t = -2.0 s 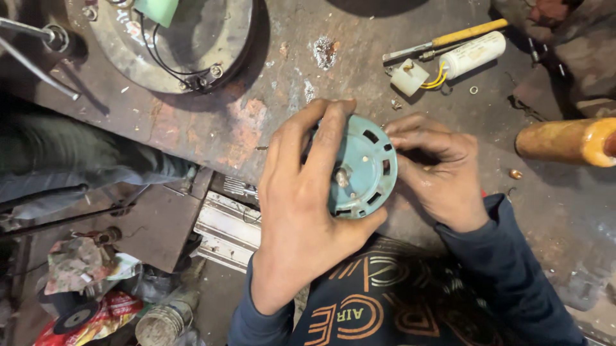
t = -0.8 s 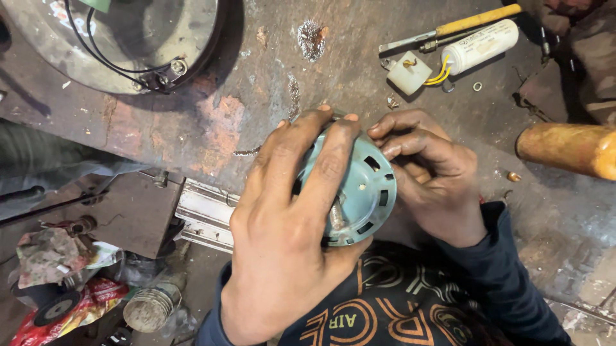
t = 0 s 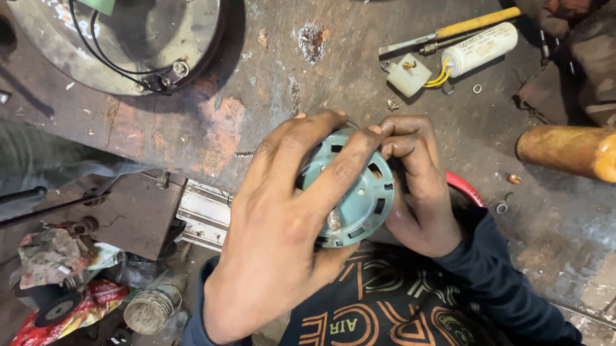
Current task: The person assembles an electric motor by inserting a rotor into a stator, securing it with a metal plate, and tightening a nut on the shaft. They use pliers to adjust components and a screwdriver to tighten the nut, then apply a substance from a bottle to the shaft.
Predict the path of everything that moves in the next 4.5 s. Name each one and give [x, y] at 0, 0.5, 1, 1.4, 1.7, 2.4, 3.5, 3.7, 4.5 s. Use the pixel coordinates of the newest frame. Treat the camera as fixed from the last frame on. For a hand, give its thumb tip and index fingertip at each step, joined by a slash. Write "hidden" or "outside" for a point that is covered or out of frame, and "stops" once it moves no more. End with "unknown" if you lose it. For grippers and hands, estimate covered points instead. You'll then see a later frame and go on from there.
teal electric motor body with shaft: [343, 179] [338, 172] [329, 167] [330, 202] [337, 228] [344, 229] [345, 216] [339, 211] [348, 215]
teal slotted motor end cover: [346, 189] [342, 182] [330, 180] [339, 239] [340, 265] [350, 261] [365, 242] [357, 235] [344, 246]
left hand: [347, 239]/[372, 134] [350, 232]/[354, 122] [317, 192]/[289, 126] [333, 279]/[284, 160] [332, 280]/[303, 190] [366, 269]/[316, 199] [375, 255]/[302, 200] [371, 248]/[296, 191] [348, 270]/[331, 177]
right hand: [385, 179]/[382, 155] [402, 173]/[396, 114] [357, 216]/[357, 126] [354, 275]/[359, 135] [352, 248]/[360, 165] [377, 246]/[389, 177] [383, 257]/[373, 267] [375, 260]/[377, 267] [400, 282]/[433, 259]

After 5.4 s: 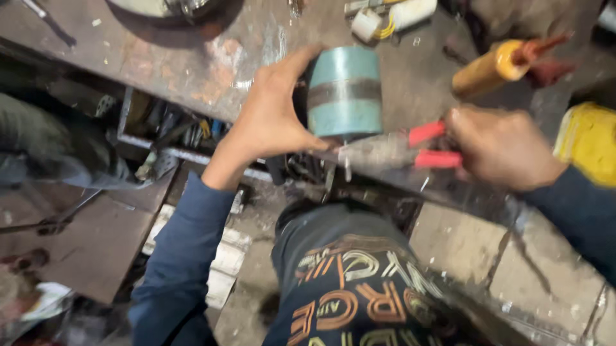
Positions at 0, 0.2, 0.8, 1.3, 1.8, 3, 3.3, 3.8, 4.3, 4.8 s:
teal electric motor body with shaft: [345, 88] [341, 94] [340, 110] [338, 129] [335, 120] [317, 118] [325, 118] [338, 104] [356, 86] [330, 84]
teal slotted motor end cover: [345, 119] [342, 122] [325, 139] [320, 156] [319, 148] [340, 137] [346, 138] [357, 121] [367, 115] [338, 114]
red-handled pliers: [416, 148] [419, 143] [463, 103] [435, 122] [406, 136] [432, 99] [432, 99] [432, 99] [432, 99] [443, 94]
left hand: [337, 151]/[325, 52] [335, 153]/[324, 55] [305, 162]/[340, 71] [302, 163]/[344, 87] [301, 166]/[339, 82] [348, 161]/[284, 109] [348, 163]/[294, 110] [359, 145]/[312, 79] [354, 149]/[317, 38] [340, 146]/[299, 41]
right hand: [444, 167]/[458, 149] [438, 169]/[451, 143] [437, 174]/[449, 107] [423, 181]/[432, 104] [424, 189]/[431, 116] [372, 171]/[381, 171] [380, 161]/[386, 173] [388, 163]/[391, 153] [378, 172]/[398, 139] [439, 146]/[430, 101]

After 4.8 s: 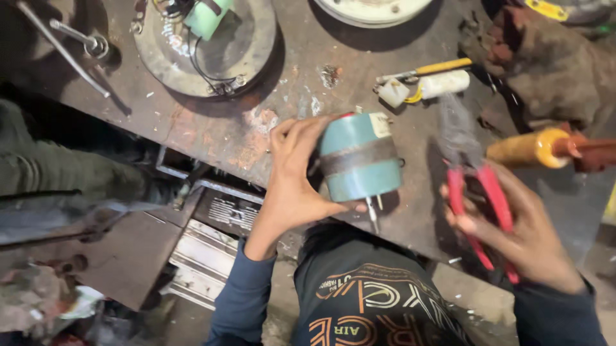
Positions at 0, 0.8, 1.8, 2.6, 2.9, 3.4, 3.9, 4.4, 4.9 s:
teal electric motor body with shaft: [358, 153] [358, 147] [348, 152] [347, 150] [351, 150] [338, 149] [342, 153] [346, 160] [352, 159]
teal slotted motor end cover: [364, 181] [355, 174] [343, 177] [345, 177] [349, 178] [351, 170] [353, 176] [361, 182] [365, 182]
red-handled pliers: [467, 173] [513, 111] [491, 108] [436, 250] [445, 217] [444, 145] [423, 176] stops
left hand: [363, 207]/[333, 115] [354, 189]/[356, 105] [331, 195]/[340, 114] [334, 192]/[330, 118] [338, 196]/[326, 123] [344, 190]/[305, 131] [346, 197]/[303, 142] [352, 205]/[313, 144] [355, 204]/[313, 148]
right hand: [460, 217]/[455, 169] [482, 182]/[474, 146] [425, 158]/[422, 120] [473, 238]/[466, 211] [465, 205]/[482, 177] [456, 178]/[482, 165] [364, 218]/[377, 221] [383, 221]/[373, 232] [380, 222]/[371, 238]

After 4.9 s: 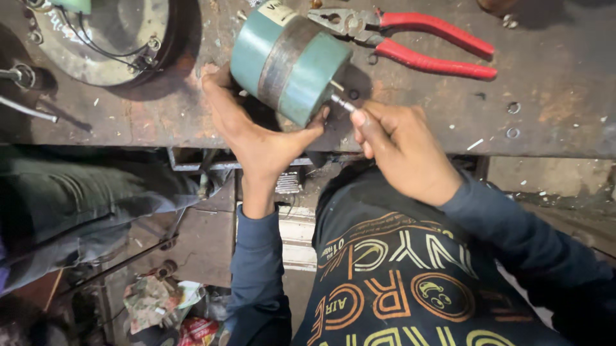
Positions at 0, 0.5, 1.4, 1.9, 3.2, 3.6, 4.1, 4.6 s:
teal electric motor body with shaft: [286, 61] [279, 58] [279, 64] [282, 79] [271, 80] [284, 64] [301, 73] [306, 60]
teal slotted motor end cover: [316, 80] [311, 74] [313, 76] [315, 92] [304, 90] [318, 69] [318, 45] [326, 30]
red-handled pliers: [391, 35] [391, 35] [391, 35] [391, 35] [391, 35] [391, 35] [384, 44] [424, 96]
left hand: [321, 111]/[233, 69] [322, 105]/[225, 71] [327, 104]/[234, 74] [325, 117]/[235, 81] [285, 128]/[256, 23] [296, 114]/[274, 10] [339, 104]/[262, 28] [342, 96]/[264, 14]
right hand: [353, 117]/[359, 141] [354, 117]/[366, 111] [370, 110]/[373, 103] [358, 120]/[364, 129] [286, 132]/[295, 21] [301, 122]/[313, 16] [396, 77]/[407, 31] [428, 145]/[466, 112]

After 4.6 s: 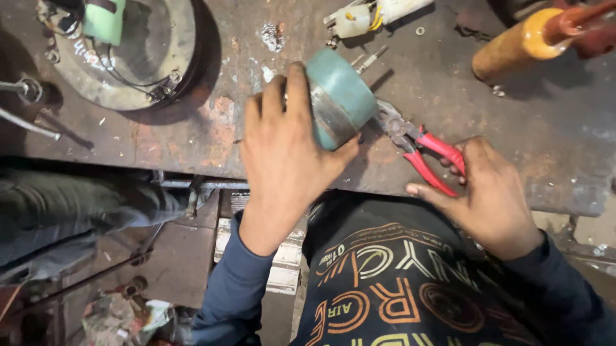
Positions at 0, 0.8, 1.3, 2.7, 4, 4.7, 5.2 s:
teal electric motor body with shaft: [322, 110] [306, 116] [320, 158] [367, 131] [325, 116] [319, 109] [318, 101]
teal slotted motor end cover: [344, 86] [321, 92] [347, 136] [393, 100] [379, 110] [444, 98] [443, 104]
red-handled pliers: [420, 148] [391, 94] [401, 159] [461, 161] [469, 103] stops
left hand: [350, 144]/[289, 67] [335, 146]/[264, 76] [353, 182]/[287, 109] [377, 167]/[354, 80] [327, 158]/[341, 71] [320, 156]/[330, 66] [366, 125]/[354, 109]
right hand: [421, 192]/[456, 166] [383, 143]/[392, 70] [420, 209]/[425, 150] [442, 183]/[455, 110] [366, 160]/[360, 72] [428, 144]/[441, 49] [432, 161]/[471, 62]

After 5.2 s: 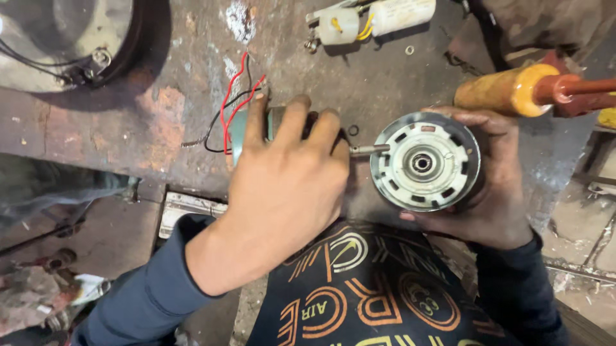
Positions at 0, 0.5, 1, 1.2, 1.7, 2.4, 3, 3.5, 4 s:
teal electric motor body with shaft: [284, 136] [219, 135] [219, 135] [213, 139] [220, 152] [216, 163] [205, 160] [182, 173] [170, 160]
teal slotted motor end cover: [424, 161] [405, 106] [407, 98] stops
left hand: [338, 173]/[327, 154] [192, 108]/[193, 100] [226, 151]/[211, 123] [218, 148]/[205, 123] [207, 144]/[189, 131] [190, 153]/[176, 138] [189, 148]/[165, 135] [188, 161]/[131, 98] [196, 161]/[63, 18]
right hand: [403, 218]/[462, 122] [372, 151]/[455, 88] [345, 144]/[368, 105] [315, 167]/[332, 125] [310, 185]/[317, 141] [204, 152]/[199, 129] [197, 150]/[189, 135] [164, 184]/[124, 135] [251, 144]/[224, 136]

